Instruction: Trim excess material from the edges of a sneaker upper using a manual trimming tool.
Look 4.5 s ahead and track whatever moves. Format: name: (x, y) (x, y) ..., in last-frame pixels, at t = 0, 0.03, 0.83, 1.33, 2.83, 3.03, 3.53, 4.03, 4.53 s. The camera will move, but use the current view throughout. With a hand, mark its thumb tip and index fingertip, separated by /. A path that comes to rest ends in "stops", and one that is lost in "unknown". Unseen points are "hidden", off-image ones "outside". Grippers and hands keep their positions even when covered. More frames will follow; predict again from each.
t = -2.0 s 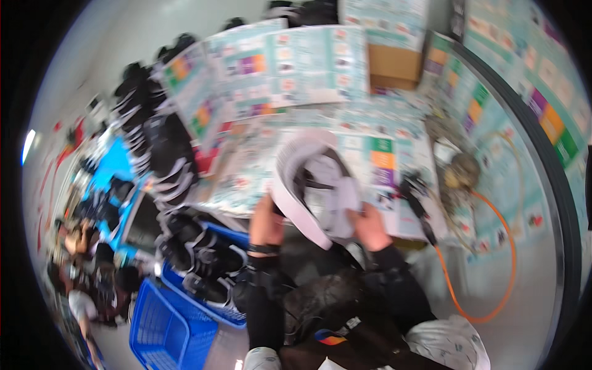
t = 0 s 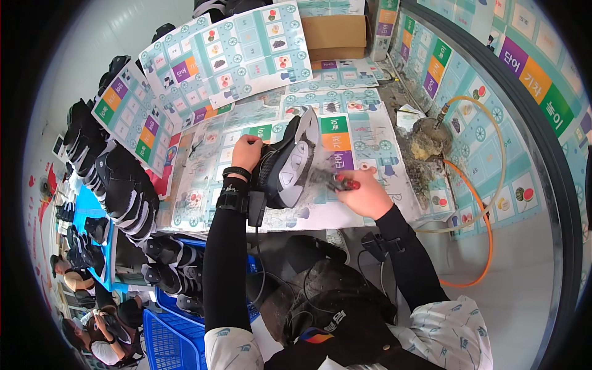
black sneaker upper with white lining: (289, 159) (288, 160) (287, 160) (287, 162) (296, 142) (298, 146) (283, 162) (274, 161) (276, 161)
red and black spray gun tool with hoses: (337, 182) (334, 184) (330, 177) (328, 187) (348, 169) (348, 168) (330, 178) (322, 175) (321, 186)
left hand: (258, 138)/(257, 138) (258, 138)/(256, 138) (258, 140)/(256, 140) (257, 141)/(255, 140) (264, 127)/(260, 132) (266, 128)/(259, 130) (249, 158)/(251, 145) (244, 149)/(235, 145) (244, 149)/(236, 144)
right hand: (339, 188)/(340, 182) (337, 191)/(338, 185) (336, 185)/(331, 179) (332, 195)/(326, 186) (350, 188)/(342, 177) (349, 185)/(341, 175) (329, 195)/(327, 188) (324, 186)/(325, 180) (327, 191)/(326, 185)

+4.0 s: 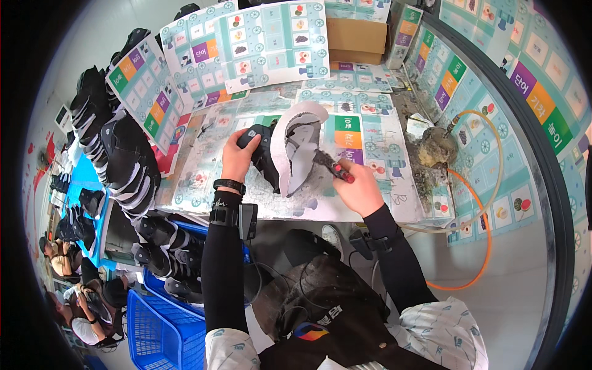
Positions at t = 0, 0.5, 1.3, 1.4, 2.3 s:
black sneaker upper with white lining: (287, 150) (289, 150) (288, 160) (281, 161) (282, 147)
red and black spray gun tool with hoses: (334, 167) (332, 178) (329, 188) (327, 187) (348, 168)
left hand: (259, 134)/(249, 129) (259, 134)/(250, 128) (256, 142)/(252, 137) (250, 143)/(250, 138) (250, 129)/(246, 137)
right hand: (336, 178)/(337, 173) (339, 183)/(337, 178) (336, 194)/(335, 189) (331, 198)/(328, 190) (356, 184)/(349, 173)

